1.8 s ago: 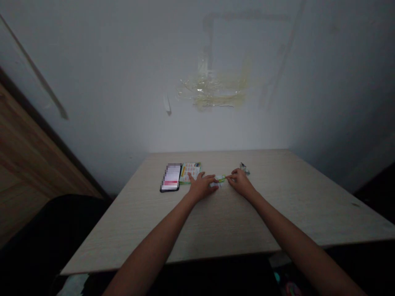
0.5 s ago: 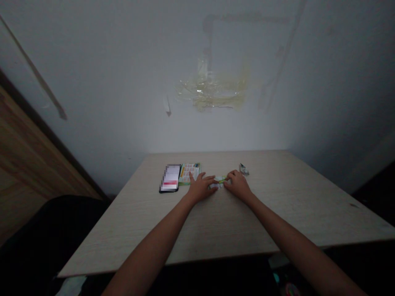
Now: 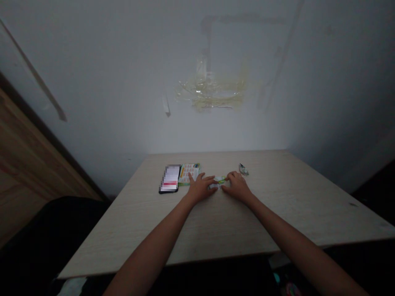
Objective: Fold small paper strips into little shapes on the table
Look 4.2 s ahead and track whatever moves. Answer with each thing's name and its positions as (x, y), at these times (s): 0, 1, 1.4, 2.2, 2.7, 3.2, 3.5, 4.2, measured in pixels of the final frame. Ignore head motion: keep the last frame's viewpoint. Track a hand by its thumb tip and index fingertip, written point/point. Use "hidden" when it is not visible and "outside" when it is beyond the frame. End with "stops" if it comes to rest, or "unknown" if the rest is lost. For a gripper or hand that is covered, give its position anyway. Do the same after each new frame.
right hand: (223, 186)/(226, 180) (225, 185)/(224, 184) (227, 181)/(226, 180) (225, 185)/(221, 184) (224, 187)/(220, 187) stops

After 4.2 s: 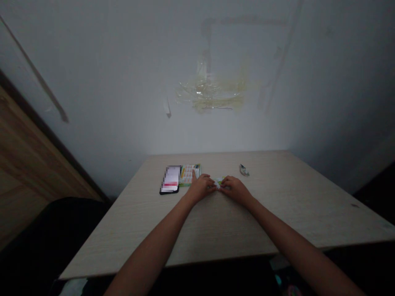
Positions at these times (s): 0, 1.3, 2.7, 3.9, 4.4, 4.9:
left hand: (217, 189)/(217, 188) (217, 183)/(217, 179) (216, 186)/(218, 183) stops

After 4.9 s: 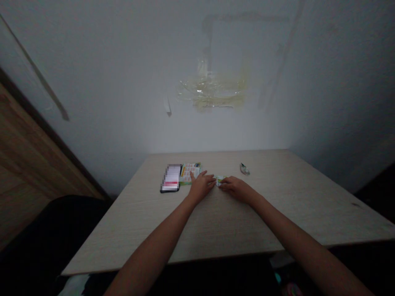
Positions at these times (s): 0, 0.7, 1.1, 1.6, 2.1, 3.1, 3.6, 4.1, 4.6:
right hand: (224, 189)/(218, 190) (224, 189)/(218, 189) (225, 189)/(218, 188) (225, 188)/(218, 187) (224, 186)/(217, 183) stops

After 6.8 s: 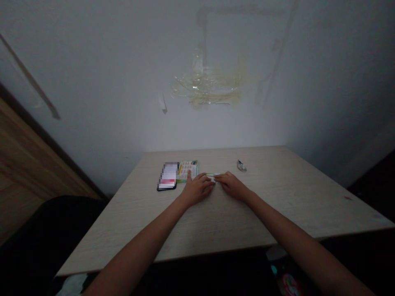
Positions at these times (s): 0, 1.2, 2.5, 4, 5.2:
left hand: (211, 189)/(216, 185) (212, 188)/(215, 185) (207, 182)/(207, 177) (213, 187)/(214, 184) (207, 182)/(210, 181)

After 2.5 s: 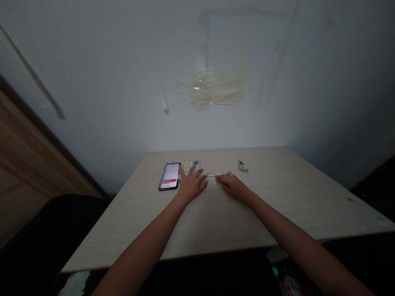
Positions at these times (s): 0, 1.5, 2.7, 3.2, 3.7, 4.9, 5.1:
left hand: (208, 182)/(208, 177) (214, 187)/(215, 184) (208, 183)/(211, 181) (207, 180)/(209, 180) (208, 184)/(209, 180) (213, 186)/(215, 184) (210, 184)/(212, 183)

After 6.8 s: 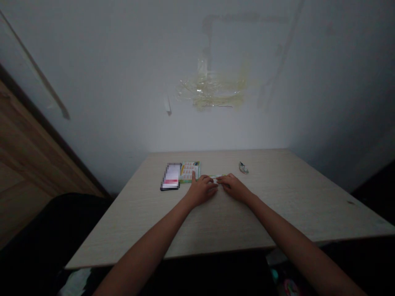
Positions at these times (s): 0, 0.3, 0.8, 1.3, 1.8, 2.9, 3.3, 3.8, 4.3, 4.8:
left hand: (216, 191)/(219, 187) (216, 190)/(218, 187) (209, 183)/(210, 182) (207, 181)/(208, 180) (208, 183)/(209, 181) (213, 187)/(215, 181) stops

